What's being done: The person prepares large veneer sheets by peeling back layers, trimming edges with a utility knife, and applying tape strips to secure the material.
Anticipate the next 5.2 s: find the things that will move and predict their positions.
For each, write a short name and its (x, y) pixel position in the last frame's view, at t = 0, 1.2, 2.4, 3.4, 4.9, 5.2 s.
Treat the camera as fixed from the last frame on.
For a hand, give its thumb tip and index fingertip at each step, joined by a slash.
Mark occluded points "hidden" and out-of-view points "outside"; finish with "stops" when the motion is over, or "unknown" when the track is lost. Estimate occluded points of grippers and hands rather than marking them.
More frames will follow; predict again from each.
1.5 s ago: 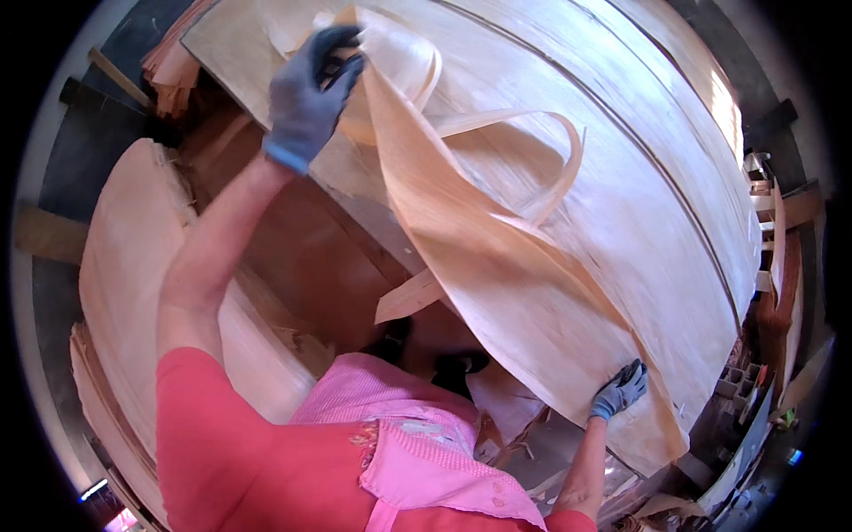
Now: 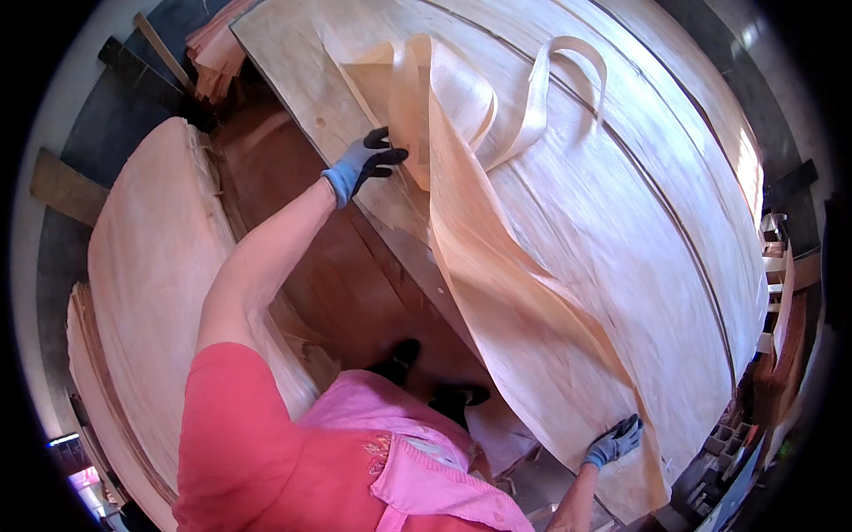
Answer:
large pale veneer sheet: (519, 313) (515, 309) (515, 304) (469, 295) (482, 291) (473, 290)
curled narrow veneer strip: (526, 126) (381, 146) hidden hidden hidden hidden
left hand: (398, 150)/(390, 124) (322, 162)/(331, 128) (361, 27)/(383, 42) (430, 9)/outside (341, 122)/(337, 119) (326, 127)/(327, 129)

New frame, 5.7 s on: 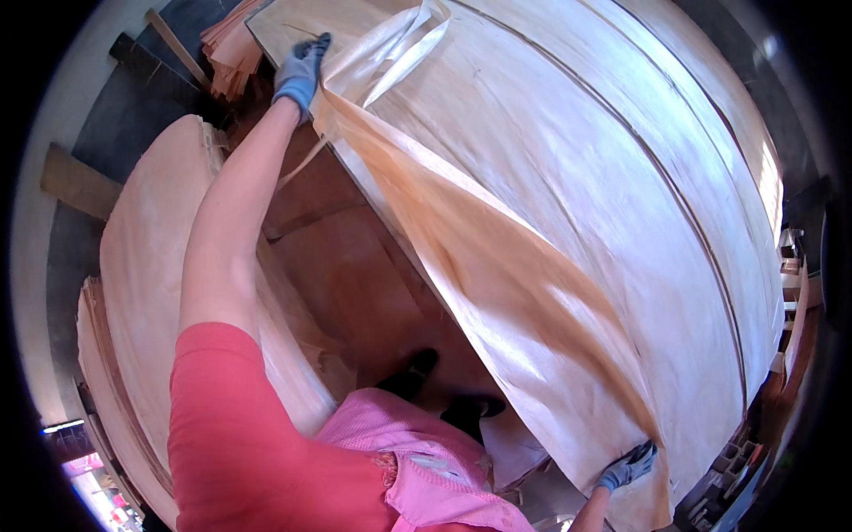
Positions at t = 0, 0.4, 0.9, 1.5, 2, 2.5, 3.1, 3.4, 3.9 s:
large pale veneer sheet: (493, 286) (489, 280) (493, 292) (483, 305) (497, 308) (513, 296) (515, 289) (516, 288) (497, 309)
left hand: (327, 47)/(315, 57) (363, 56)/(349, 71) (275, 35)/(265, 40) (399, 42)/(358, 30) (466, 214)/(477, 167) (472, 197)/(474, 155) (479, 212)/(464, 170) (454, 210)/(438, 185) (399, 173)/(400, 157)

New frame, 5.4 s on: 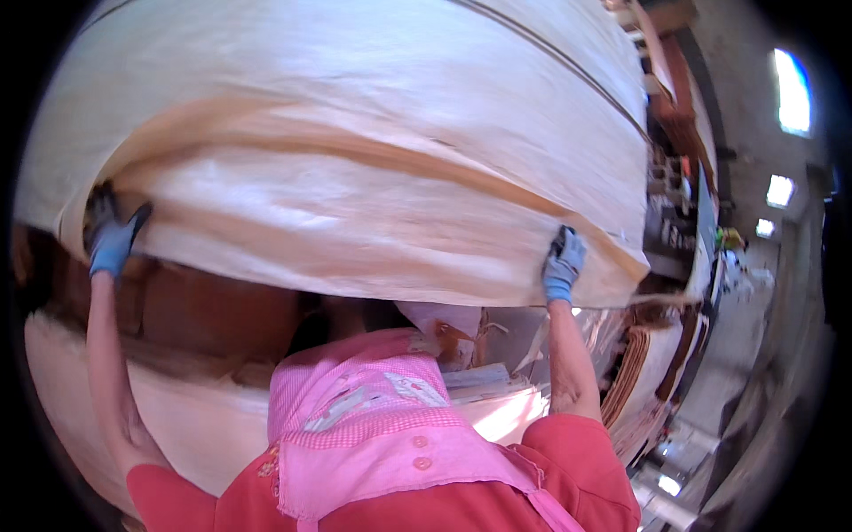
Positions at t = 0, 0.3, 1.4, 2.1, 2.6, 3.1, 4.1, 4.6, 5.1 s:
large pale veneer sheet: (353, 219) (373, 214) (425, 230) (286, 191) (264, 190) (227, 205) (238, 187) (238, 203) (239, 195)
black utility knife: hidden (559, 240) (560, 227) (437, 210) (358, 209) (233, 155) (155, 190) (127, 205) (130, 203)
left hand: (146, 205)/(109, 178) (138, 201)/(106, 172) (133, 199)/(103, 174) (147, 198)/(110, 174) (147, 206)/(128, 188) (134, 189)/(126, 175) (137, 173)/(122, 147) (134, 178)/(125, 161) (136, 172)/(126, 157)
right hand: (559, 247)/(567, 231) (549, 249)/(564, 230) (550, 237)/(566, 220) (427, 213)/(424, 184) (347, 203)/(332, 176) (240, 162)/(227, 150) (176, 178)/(151, 181) (131, 203)/(123, 210) (149, 183)/(135, 201)

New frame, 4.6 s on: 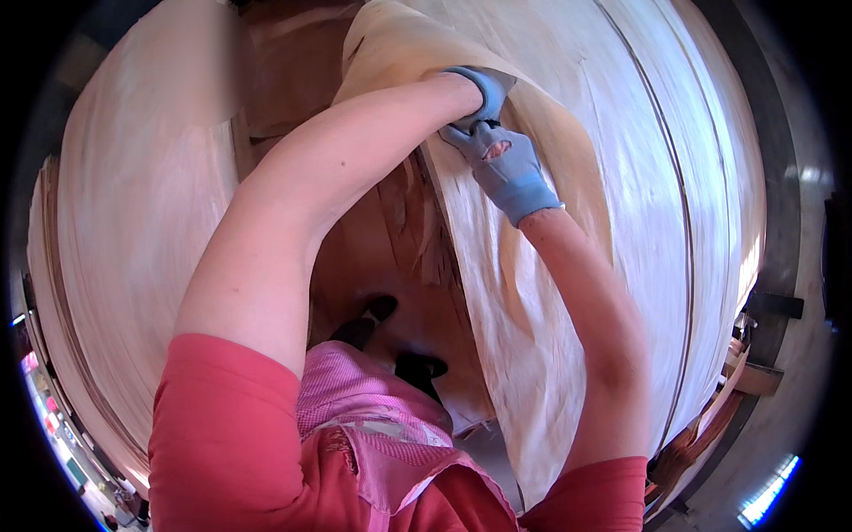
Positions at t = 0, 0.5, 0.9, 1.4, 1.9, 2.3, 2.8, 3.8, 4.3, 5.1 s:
large pale veneer sheet: (513, 259) (512, 253) (523, 255) (527, 274) (560, 314) (571, 373) (560, 425) (572, 495) (567, 499) (545, 484)
black utility knife: (459, 134) (458, 135) (486, 153) (546, 218) (588, 311) (586, 371) (574, 460) (575, 481) (558, 525) (573, 524)
long veneer edge strip: hidden hidden hidden hidden hidden hidden hidden hidden (550, 413) (597, 456)
left hand: (483, 130)/(484, 102) (487, 127)/(485, 100) (492, 142)/(500, 93) (487, 148)/(495, 92) (492, 198)/(518, 162) (546, 309)/(571, 267) (535, 266)/(566, 238) (551, 433)/(579, 424) (552, 428)/(580, 419) (552, 435)/(572, 420)
right hand: (466, 141)/(449, 128) (494, 158)/(464, 142) (521, 167)/(489, 153) (565, 238)/(546, 215) (592, 330)/(583, 306) (580, 388)/(577, 364) (568, 470)/(569, 457) (565, 481)/(567, 471) (556, 531)/(561, 521) (561, 519)/(566, 512)

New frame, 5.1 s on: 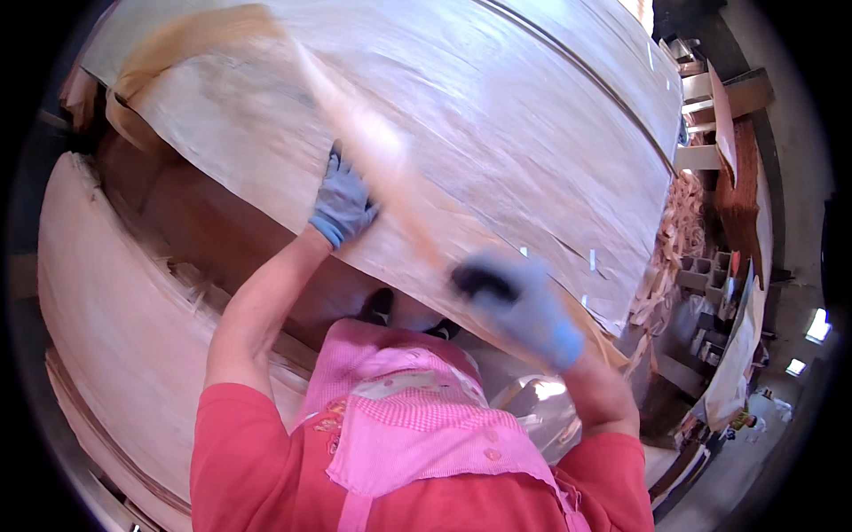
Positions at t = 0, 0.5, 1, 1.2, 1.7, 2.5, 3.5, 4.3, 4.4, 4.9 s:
large pale veneer sheet: (393, 246) (420, 238) stops
black utility knife: (477, 282) (533, 298) (460, 219) (484, 227) (491, 230) (488, 234) (469, 226) stops
long veneer edge strip: (353, 120) (289, 265) (287, 259) (292, 243) (199, 313) (185, 255) hidden hidden hidden hidden
left hand: (393, 192)/(395, 154) (380, 182)/(389, 146) (371, 181)/(383, 147) (391, 184)/(397, 146) (191, 251)/(177, 229) (313, 407)/(315, 393) (561, 290)/(581, 259) (545, 284)/(566, 254) (552, 281)/(568, 252) (624, 246)/(632, 218)
right hand: (475, 297)/(470, 275) (520, 276)/(505, 274) (455, 204)/(470, 205) (488, 207)/(492, 193) (503, 205)/(501, 192) (505, 197)/(503, 185) (586, 385)/(589, 379) (587, 375)/(590, 366) (591, 373)/(594, 364) (661, 304)/(660, 292)

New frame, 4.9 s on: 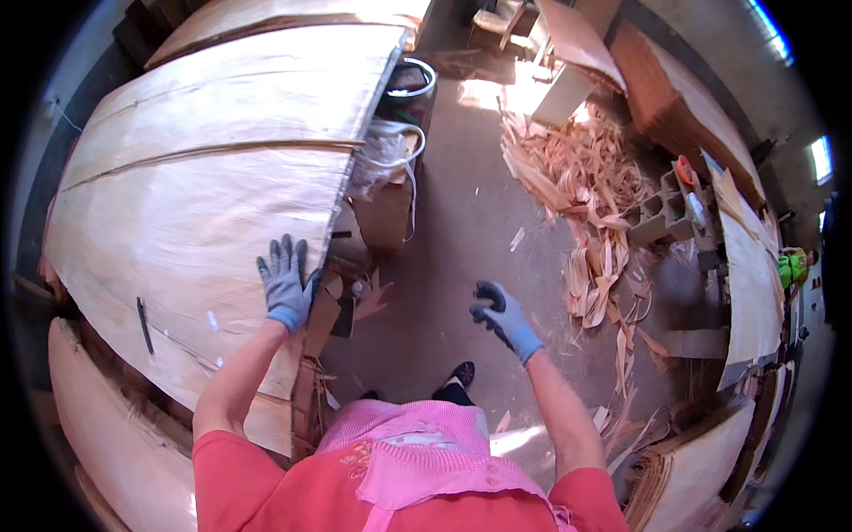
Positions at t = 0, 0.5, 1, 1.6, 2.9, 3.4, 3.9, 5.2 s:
white tape coil: (397, 144) (397, 144) (412, 148) (408, 129) (407, 154) (408, 151) (407, 141) (396, 140)
short white tape strip: hidden hidden hidden hidden (435, 213) (411, 225) (402, 213) (437, 205)
left hand: (320, 274)/(305, 240) (320, 293)/(297, 254) (345, 252)/(337, 232) (394, 175)/(415, 183) (439, 228)/(417, 210) (396, 214)/(402, 219) (399, 213)/(405, 211) (394, 206)/(400, 208)
right hand: (476, 310)/(481, 292) (413, 202)/(424, 184) (434, 177)/(432, 177) (498, 164)/(486, 170) (437, 189)/(437, 203) (451, 163)/(443, 168) (431, 159)/(429, 164) (426, 161)/(417, 168)

